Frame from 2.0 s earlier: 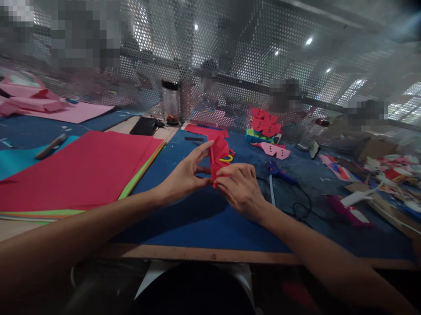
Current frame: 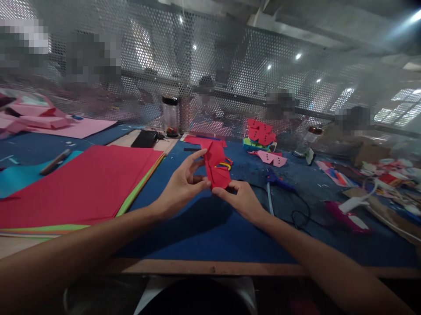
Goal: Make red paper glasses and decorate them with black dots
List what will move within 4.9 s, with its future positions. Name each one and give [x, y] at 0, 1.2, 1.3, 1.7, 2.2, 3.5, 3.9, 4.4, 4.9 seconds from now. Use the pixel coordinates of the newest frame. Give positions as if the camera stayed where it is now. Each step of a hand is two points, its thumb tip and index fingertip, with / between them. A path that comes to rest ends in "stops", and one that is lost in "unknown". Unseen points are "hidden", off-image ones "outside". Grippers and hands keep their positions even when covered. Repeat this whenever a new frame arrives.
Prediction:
left hand: [214, 182]/[210, 150] [210, 176]/[200, 147] [210, 176]/[196, 144] [210, 176]/[211, 168] [210, 174]/[211, 174] [210, 173]/[209, 174] [209, 174]/[208, 174] [210, 176]/[210, 177] [211, 175]/[208, 181]
right hand: [214, 190]/[212, 192] [214, 191]/[213, 196] [214, 191]/[214, 195] [215, 191]/[215, 194] [213, 192]/[214, 194] [215, 188]/[213, 197] [215, 188]/[212, 196] [214, 192]/[216, 201] [212, 196]/[216, 206]

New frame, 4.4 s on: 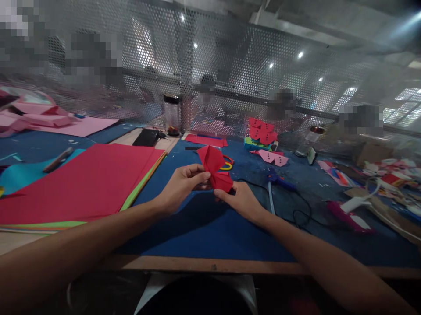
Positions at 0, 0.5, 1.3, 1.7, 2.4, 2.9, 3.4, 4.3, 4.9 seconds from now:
red paper glasses: [214, 170] [214, 171] [212, 169] [212, 168] [220, 196] [220, 202] [219, 198] [217, 197] [215, 196]
left hand: [212, 175]/[212, 175] [213, 174]/[209, 179] [211, 172]/[207, 177] [210, 170]/[206, 176] [217, 194]/[215, 197] [219, 198]/[219, 202] [218, 193]/[217, 199] [218, 190]/[215, 198] [217, 189]/[213, 197]
right hand: [215, 191]/[217, 200] [214, 194]/[217, 204] [217, 187]/[219, 205] [221, 182]/[217, 194] [233, 171]/[230, 179] [227, 177]/[225, 181] [224, 180]/[225, 184] [220, 184]/[221, 188] [223, 180]/[222, 187]

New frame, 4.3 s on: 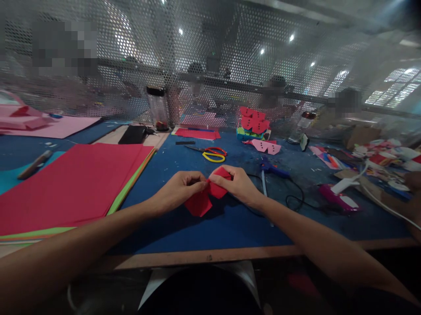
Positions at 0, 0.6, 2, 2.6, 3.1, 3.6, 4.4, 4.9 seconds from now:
red paper glasses: [209, 190] [207, 189] [205, 187] [211, 176] [213, 172] [213, 168] [209, 160] [204, 171]
left hand: [209, 183]/[207, 191] [208, 183]/[205, 191] [208, 180]/[207, 190] [208, 174]/[209, 179] [205, 170]/[206, 175] [199, 163]/[200, 172] [197, 159]/[201, 165] [198, 165]/[198, 164]
right hand: [211, 177]/[213, 181] [214, 173]/[214, 180] [221, 166]/[226, 182] [230, 156]/[239, 171] [235, 152]/[240, 169] [238, 150]/[240, 167] [227, 169]/[219, 158] [206, 207]/[199, 183]

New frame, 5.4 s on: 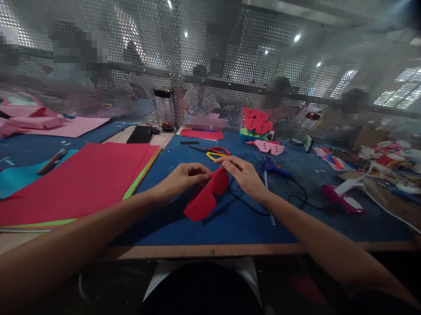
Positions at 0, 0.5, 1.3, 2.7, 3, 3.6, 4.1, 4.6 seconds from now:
red paper glasses: [210, 192] [209, 185] [212, 171] [199, 173] [200, 177] [196, 175] stops
left hand: [210, 177]/[212, 178] [209, 168]/[212, 170] [205, 165]/[204, 167] [203, 175]/[206, 174] [208, 181]/[212, 171] [207, 175]/[209, 175] stops
right hand: [225, 162]/[216, 163] [225, 163]/[219, 167] [238, 154]/[227, 160] [227, 163]/[222, 162] [223, 169]/[218, 168] [217, 174]/[214, 174] stops

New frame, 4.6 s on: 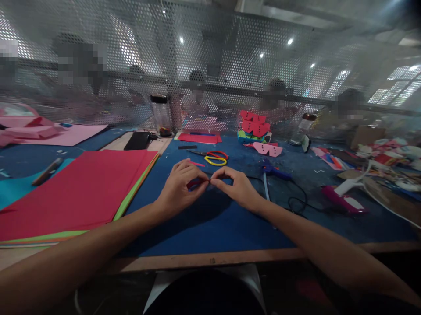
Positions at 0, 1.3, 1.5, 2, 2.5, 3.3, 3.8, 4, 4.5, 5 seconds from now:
left hand: [207, 181]/[207, 183] [208, 183]/[208, 184] [207, 181]/[207, 183] [208, 181]/[208, 182] [208, 183]/[209, 182] [207, 183]/[207, 182] [206, 183]/[207, 184] [206, 184]/[207, 185] [205, 185]/[206, 186] [185, 158]/[184, 151]

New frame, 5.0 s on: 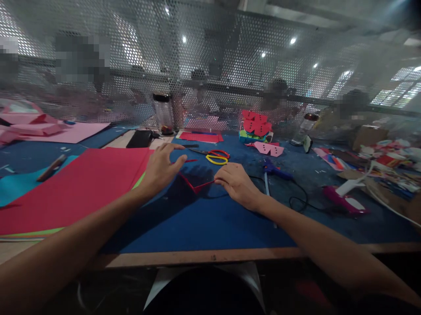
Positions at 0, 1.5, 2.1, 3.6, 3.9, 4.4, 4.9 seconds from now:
red paper glasses: [191, 185] [215, 212] [216, 216] [207, 222] stops
left hand: [187, 156]/[186, 149] [207, 180]/[210, 179] [212, 181]/[212, 184] stops

